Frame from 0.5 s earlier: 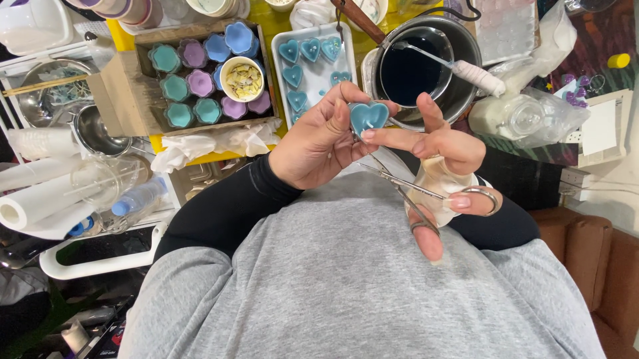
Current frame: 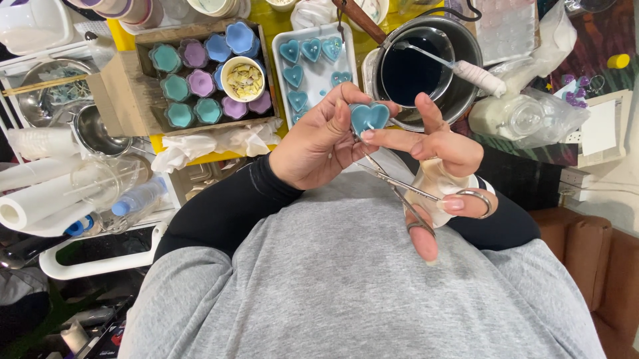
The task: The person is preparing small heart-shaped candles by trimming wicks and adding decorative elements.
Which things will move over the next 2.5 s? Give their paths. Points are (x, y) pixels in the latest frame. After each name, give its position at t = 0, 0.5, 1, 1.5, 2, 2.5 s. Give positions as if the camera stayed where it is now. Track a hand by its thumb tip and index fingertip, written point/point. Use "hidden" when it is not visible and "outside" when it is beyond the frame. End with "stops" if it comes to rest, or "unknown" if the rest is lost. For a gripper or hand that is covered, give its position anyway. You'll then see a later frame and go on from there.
blue heart-shaped candle: (368, 119) (366, 120) (365, 122) (366, 121) (362, 105) (370, 107)
small metal scissors: (404, 188) (427, 194) (399, 205) (396, 206) (430, 178) (387, 162)
left hand: (340, 105)/(365, 105) (337, 105)/(361, 108) (334, 111)/(358, 111) (335, 109)/(359, 111) (333, 91)/(358, 88) (338, 78)/(371, 83)
right hand: (429, 264)/(457, 198) (447, 259)/(482, 202) (416, 264)/(443, 215) (399, 262)/(436, 218) (455, 236)/(453, 174) (424, 208)/(405, 171)

